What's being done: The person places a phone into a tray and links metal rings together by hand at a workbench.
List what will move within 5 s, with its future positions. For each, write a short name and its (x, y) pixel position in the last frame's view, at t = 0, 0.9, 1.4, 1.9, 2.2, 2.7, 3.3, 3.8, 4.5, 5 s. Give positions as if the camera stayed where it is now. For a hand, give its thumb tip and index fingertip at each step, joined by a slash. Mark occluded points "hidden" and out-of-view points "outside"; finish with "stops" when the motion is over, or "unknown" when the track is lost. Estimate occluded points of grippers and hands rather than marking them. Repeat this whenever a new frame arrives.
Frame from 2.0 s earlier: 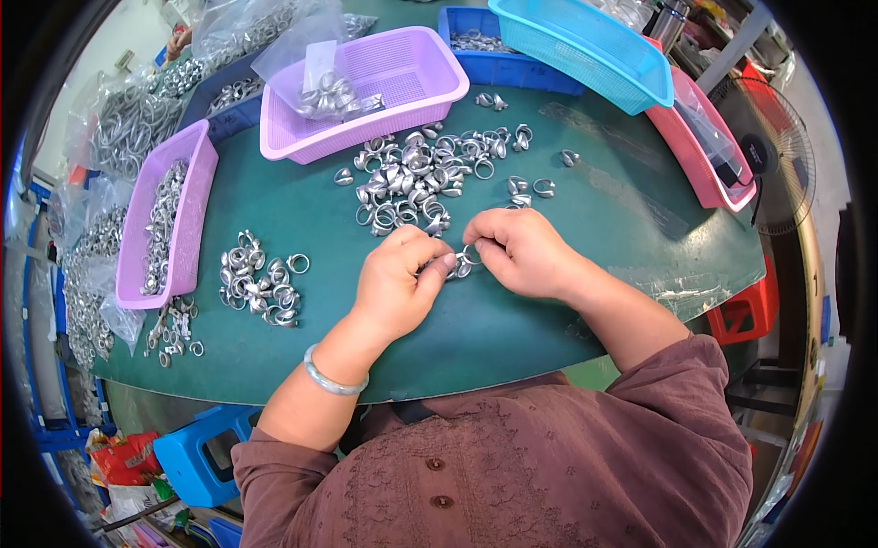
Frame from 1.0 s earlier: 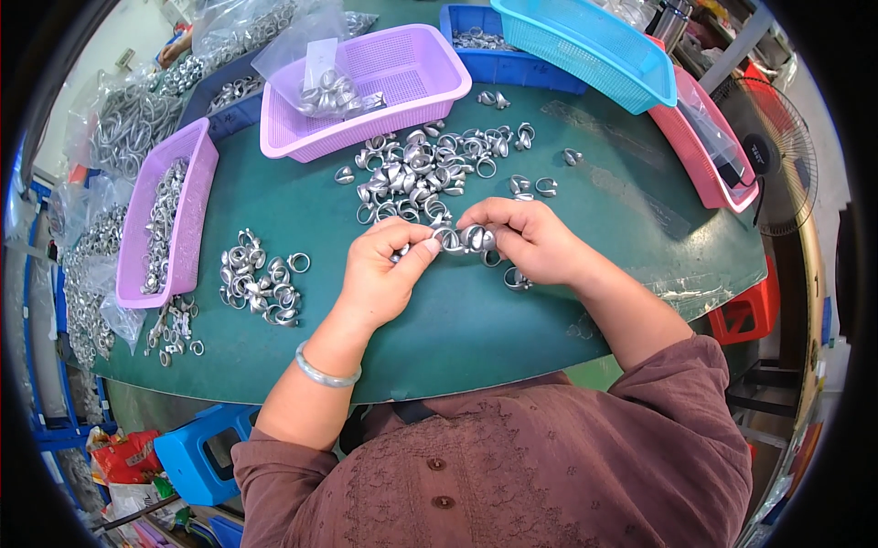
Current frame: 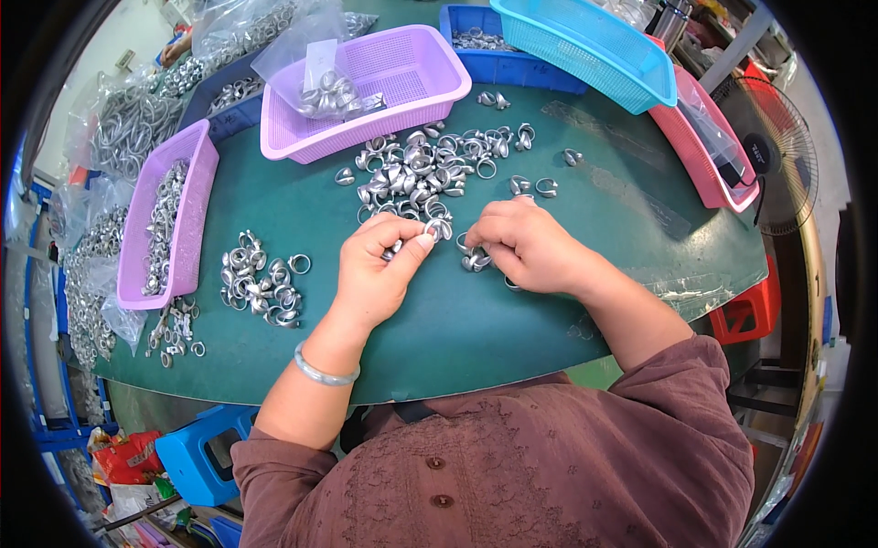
bunch of silver rings: (428, 234) (425, 276) (429, 279) (273, 245) (277, 266) hidden hidden hidden hidden hidden
silver domed ring: hidden hidden hidden (465, 242) (467, 238) (464, 242) (447, 233) (442, 231) hidden hidden
linked silver rings: hidden hidden hidden (461, 278) (461, 278) (461, 278) (461, 278) (461, 278) (461, 248) (466, 244)
left hand: (429, 238)/(430, 234) (433, 242)/(447, 255) (436, 241)/(451, 253) (274, 235)/(284, 216) (274, 262)/(280, 247) (377, 260)/(378, 228) (432, 225)/(446, 219) (426, 231)/(440, 199) (441, 240)/(448, 230) (451, 260)/(462, 243)
right hand: (491, 243)/(477, 245) (469, 260)/(459, 241) (468, 261)/(459, 245) (484, 246)/(470, 236) (486, 244)/(475, 237) (478, 242)/(471, 238) (476, 256)/(472, 214) (479, 282)/(470, 264) (484, 254)/(478, 240) (485, 242)/(482, 228)

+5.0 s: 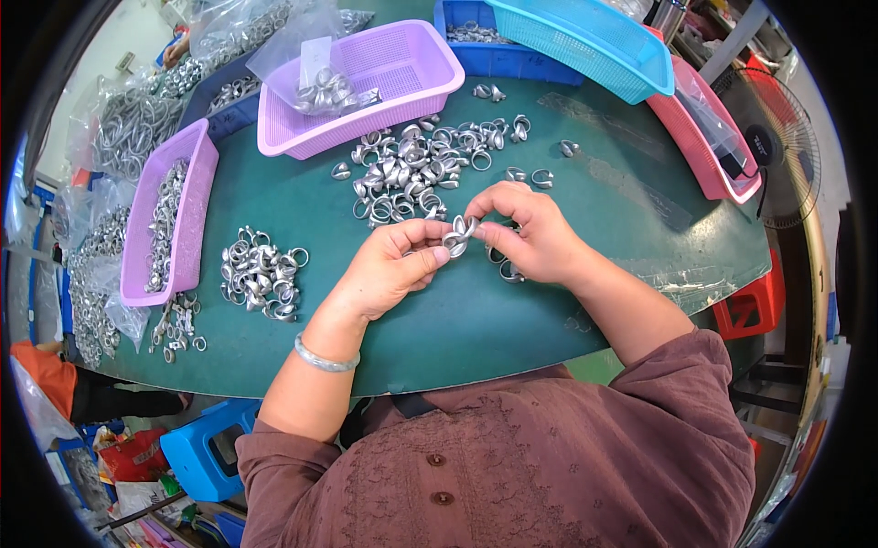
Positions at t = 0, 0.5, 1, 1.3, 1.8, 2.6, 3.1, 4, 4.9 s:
handful of silver rings: hidden hidden hidden hidden hidden hidden hidden (496, 247) (469, 235)
left hand: (445, 252)/(457, 236) (447, 256)/(454, 234) (446, 246)/(450, 245) (443, 243)/(450, 246) (439, 235)/(457, 233) (448, 242)/(443, 235) (444, 243)/(438, 228) (294, 256)/(290, 235) (450, 229)/(466, 214)
right hand: (479, 233)/(476, 220) (482, 230)/(476, 218) (480, 230)/(474, 219) (479, 229)/(474, 220) (479, 235)/(468, 225) (468, 256)/(465, 227) (470, 251)/(466, 231) (504, 233)/(495, 225) (503, 218)/(498, 202)

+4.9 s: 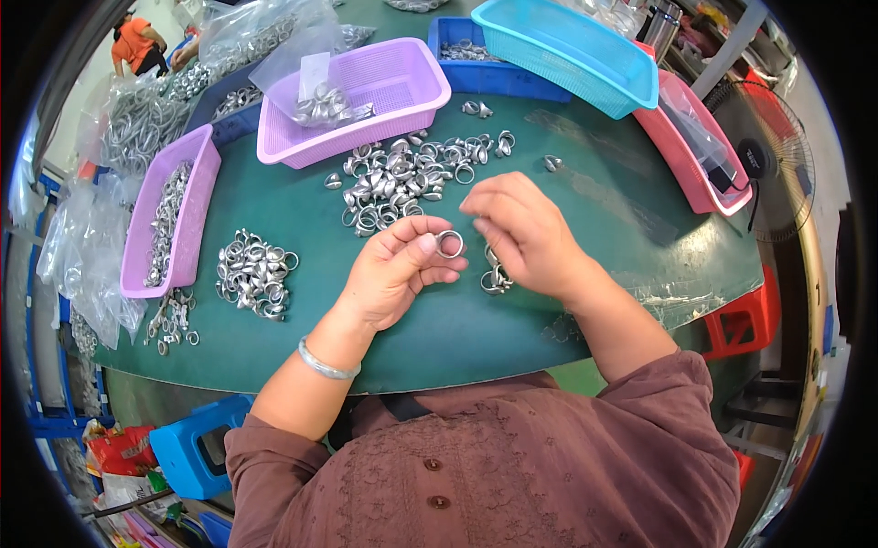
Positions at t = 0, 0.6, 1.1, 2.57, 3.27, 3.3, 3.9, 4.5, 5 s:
handful of silver rings: (449, 244) (439, 244) (441, 252) (438, 252) (421, 262) (420, 262) (421, 273) stops
linked silver rings: hidden (494, 254) (491, 253) (477, 234) (463, 244) (461, 246) (452, 241) (451, 248) (450, 249)
left hand: (431, 237)/(447, 224) (426, 244)/(439, 221) (451, 271)/(447, 232) (434, 255)/(450, 235) (446, 258)/(449, 230) (447, 259)/(452, 231) (426, 246)/(445, 225) (438, 253)/(444, 239) (434, 250)/(450, 233)
right hand: (482, 228)/(476, 213) (502, 242)/(496, 241) (497, 241)/(492, 238) (485, 235)/(485, 213) (472, 250)/(465, 223) (470, 252)/(462, 225) (468, 254)/(456, 220) (462, 257)/(447, 227) (460, 257)/(444, 230)

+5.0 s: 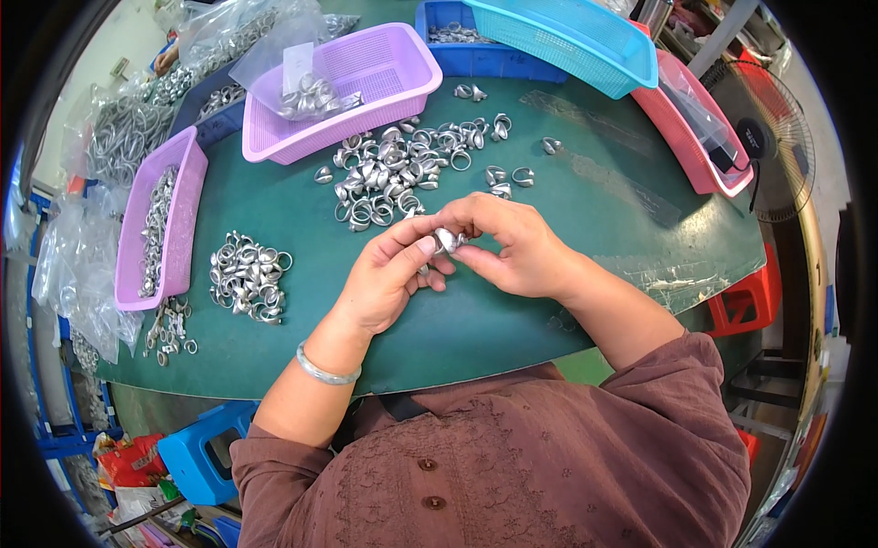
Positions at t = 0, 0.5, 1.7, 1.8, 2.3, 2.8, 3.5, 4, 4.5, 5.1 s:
handful of silver rings: (424, 270) (428, 247) (419, 272) (419, 274) (425, 284) (415, 264) (410, 279) (417, 264) (410, 277) (410, 274)
silver domed ring: hidden hidden (485, 209) (472, 208) (449, 244) (444, 254) hidden hidden hidden hidden
silver domed ring: hidden hidden hidden hidden hidden (506, 222) (501, 221) (453, 246) (420, 233) (419, 235)
left hand: (431, 243)/(447, 223) (441, 259)/(443, 222) (418, 237)/(431, 235) (420, 237)/(434, 235) (417, 235)/(454, 242) (447, 264)/(453, 235) (418, 237)/(436, 238) (451, 258)/(456, 252) (420, 235)/(444, 229) (416, 236)/(439, 221)
right hand: (459, 249)/(441, 222) (460, 252)/(437, 218) (491, 218)/(488, 197) (481, 222)/(479, 199) (460, 257)/(452, 231) (489, 232)/(467, 198) (514, 233)/(498, 210) (466, 258)/(445, 234) (504, 240)/(483, 202) (513, 238)/(507, 223)

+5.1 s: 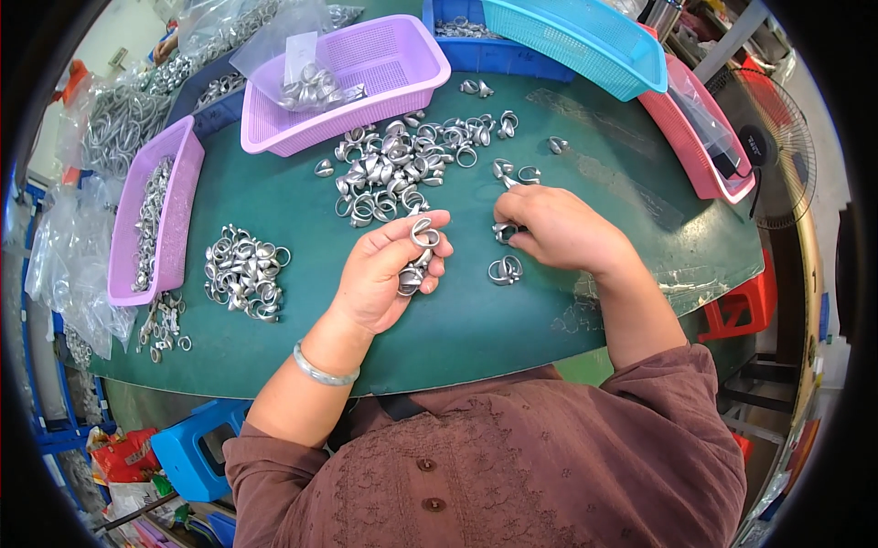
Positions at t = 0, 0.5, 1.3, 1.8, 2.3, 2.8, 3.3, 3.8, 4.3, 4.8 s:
handful of silver rings: (413, 273) (419, 278) (423, 255) (410, 267) (424, 257) (413, 268) (412, 252) (419, 258) (411, 267) (418, 271)
silver domed ring pair: (505, 232) (474, 236) (455, 248) (410, 227) hidden hidden hidden hidden hidden hidden
linked silver rings: (505, 271) (505, 271) (505, 271) (494, 248) (468, 252) (458, 241) (463, 231) (462, 229) (471, 221) (455, 235)
left hand: (420, 234)/(444, 218) (421, 227)/(444, 243) (460, 264)/(459, 236) (410, 230)/(430, 212) (454, 253)/(451, 255) (436, 239)/(435, 236) (442, 246)/(439, 239) (453, 263)/(447, 249) (419, 246)/(422, 236) (419, 244)/(432, 230)
right hand: (518, 237)/(512, 222) (487, 236)/(483, 224) (508, 266)/(491, 229) (502, 269)/(497, 241) (476, 269)/(467, 244) (485, 262)/(489, 249) (490, 252)/(499, 242) (484, 246)/(488, 232) (484, 236)/(481, 230) (481, 249)/(474, 241)

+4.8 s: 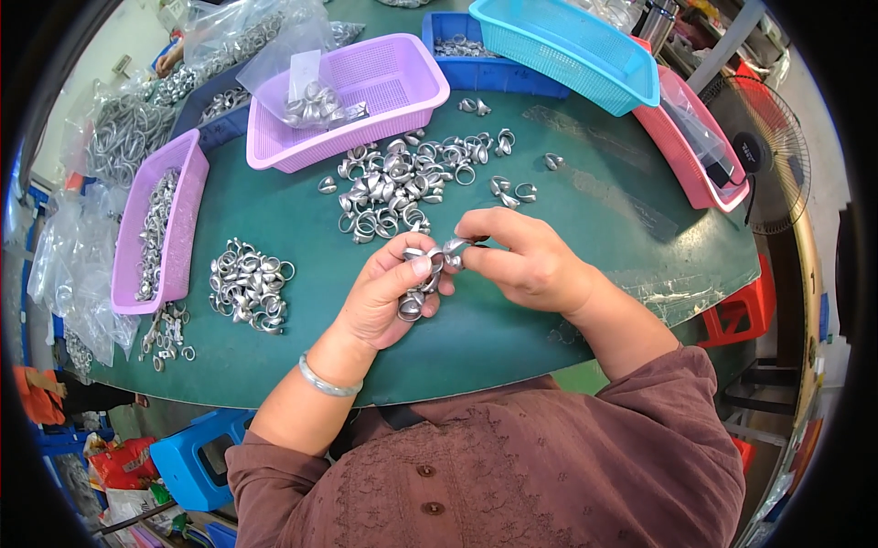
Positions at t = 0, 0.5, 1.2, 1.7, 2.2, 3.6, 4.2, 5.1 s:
handful of silver rings: (418, 285) (416, 279) (236, 236) (253, 252) hidden hidden hidden hidden
linked silver rings: (454, 251) (419, 254) hidden hidden hidden hidden hidden hidden
cluster of silver rings: (416, 221) (416, 221) (416, 221) (416, 221) (431, 224) (427, 244) (429, 242) (422, 238)
left hand: (420, 259)/(432, 246) (439, 262)/(435, 241) (246, 239)/(241, 229) (264, 255)/(256, 248) (321, 261)/(306, 242) (435, 261)/(427, 243) (431, 260)/(425, 238) (427, 255)/(416, 242)
right hand: (479, 264)/(472, 256) (466, 276)/(444, 265) (456, 254)/(432, 234) (439, 242)/(415, 223) (450, 233)/(447, 229) (446, 247)/(441, 233) stops

